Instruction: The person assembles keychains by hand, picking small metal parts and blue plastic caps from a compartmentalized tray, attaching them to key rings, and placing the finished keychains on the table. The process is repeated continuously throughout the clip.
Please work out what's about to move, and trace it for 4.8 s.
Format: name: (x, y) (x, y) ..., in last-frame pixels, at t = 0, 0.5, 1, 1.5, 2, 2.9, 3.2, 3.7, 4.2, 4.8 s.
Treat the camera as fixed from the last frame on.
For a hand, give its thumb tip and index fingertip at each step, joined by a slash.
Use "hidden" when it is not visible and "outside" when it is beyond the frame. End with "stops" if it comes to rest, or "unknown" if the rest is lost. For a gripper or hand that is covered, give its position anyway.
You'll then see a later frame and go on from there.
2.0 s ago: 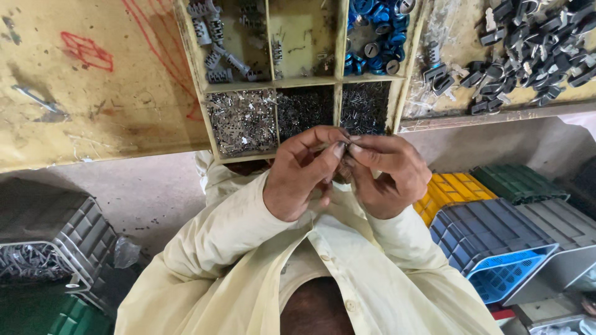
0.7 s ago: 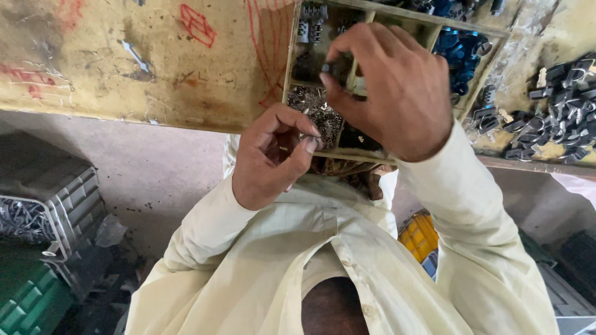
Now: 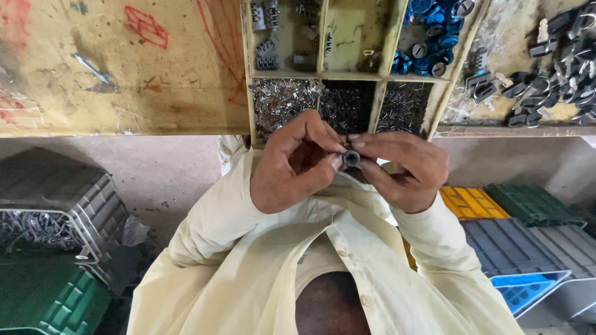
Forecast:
grey lock cylinder: (351, 159) (348, 154) (339, 155) (359, 168) (372, 152) (375, 175) (376, 182) (400, 165) hidden hidden
blue cap: hidden hidden hidden hidden hidden hidden (388, 185) (412, 170) (372, 161) (405, 170)
black keys on a ring with a blue-capped lock cylinder: (481, 80) (481, 80) (481, 80) (481, 80) (481, 80) (481, 80) (481, 80) (487, 93) (383, 139) (414, 133)
left hand: (334, 164)/(326, 155) (335, 163)/(325, 148) (335, 167)/(319, 147) (353, 178)/(368, 150) (360, 173)/(374, 139) (363, 180)/(376, 153) (378, 200)/(389, 174) (398, 178)/(412, 158) (369, 168)/(378, 155) (389, 172)/(402, 159)
right hand: (362, 160)/(367, 146) (356, 155)/(352, 137) (356, 150)/(352, 143) (355, 176)/(377, 175) (446, 71)/(448, 66) (392, 176)/(377, 168) (396, 187)/(382, 156) (497, 114)/(527, 108) (403, 170)/(428, 167) (424, 171)/(461, 164)

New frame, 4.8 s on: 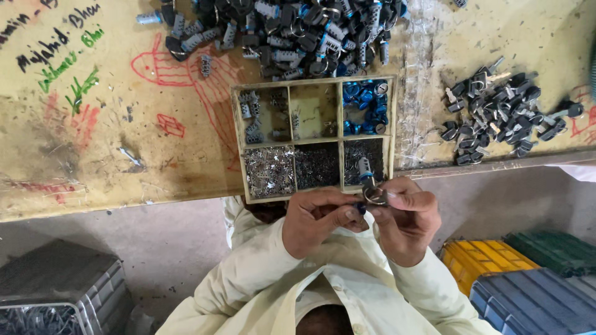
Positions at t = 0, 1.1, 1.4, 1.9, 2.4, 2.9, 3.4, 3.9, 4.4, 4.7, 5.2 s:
blue cap: (360, 209) (326, 202) (327, 209) (323, 207) hidden hidden hidden hidden hidden hidden hidden
black keys on a ring with a blue-capped lock cylinder: (370, 183) (331, 183) (332, 194) (324, 191) hidden hidden hidden hidden hidden hidden hidden
grey slotted lock cylinder: (206, 65) (206, 65) (206, 65) (206, 65) (212, 78) (217, 89) (178, 94) (261, 133) (273, 124) stops
left hand: (347, 211)/(358, 202) (320, 214)/(323, 201) (324, 221)/(337, 213) (288, 238)/(289, 218) (226, 66)/(218, 47) (209, 103)/(202, 87) (181, 106)/(171, 90) (250, 156)/(243, 139) (252, 158)/(248, 145) (268, 203)/(264, 192) (272, 197)/(266, 189)
right hand: (374, 208)/(394, 198) (337, 198)/(345, 189) (340, 217)/(349, 208) (329, 211)/(323, 190) (330, 182)/(326, 176) (336, 180)/(332, 175) (323, 170)/(320, 163) (273, 126)/(270, 119) (310, 139)/(304, 121) (290, 142)/(290, 129) (281, 155)/(282, 146)

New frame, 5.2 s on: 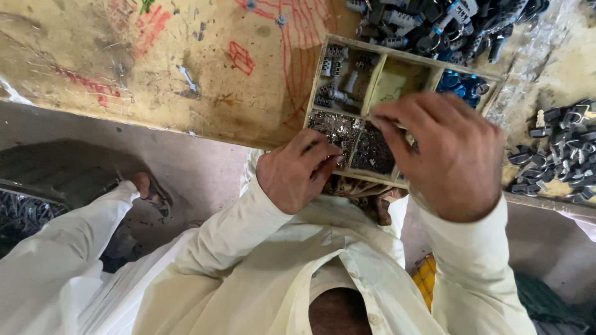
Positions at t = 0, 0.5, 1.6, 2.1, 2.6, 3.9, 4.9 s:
tiny metal shutter with spring: hidden hidden (398, 177) (397, 178) (394, 180) (414, 182) (357, 179)
left hand: (337, 161)/(335, 151) (348, 179)/(343, 168) (389, 177)/(396, 167) (387, 179)/(392, 171) (385, 182)/(390, 172) (401, 181)/(412, 182) (349, 185)/(351, 179)
right hand: (375, 119)/(381, 108) (385, 171)/(396, 162) (402, 187)/(433, 162) (406, 187)/(431, 158) (400, 190)/(415, 157) (417, 185)/(435, 187) (369, 190)/(374, 179)

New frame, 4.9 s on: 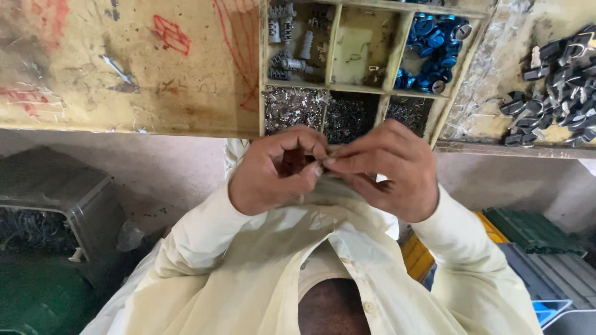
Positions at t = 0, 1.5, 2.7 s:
grey lock cylinder: (295, 64) hidden (365, 156)
left hand: (316, 169)/(318, 160) (363, 158)/(359, 140) (363, 164)/(378, 141)
right hand: (339, 172)/(339, 161) (380, 147)/(389, 138) (387, 162)/(396, 143)

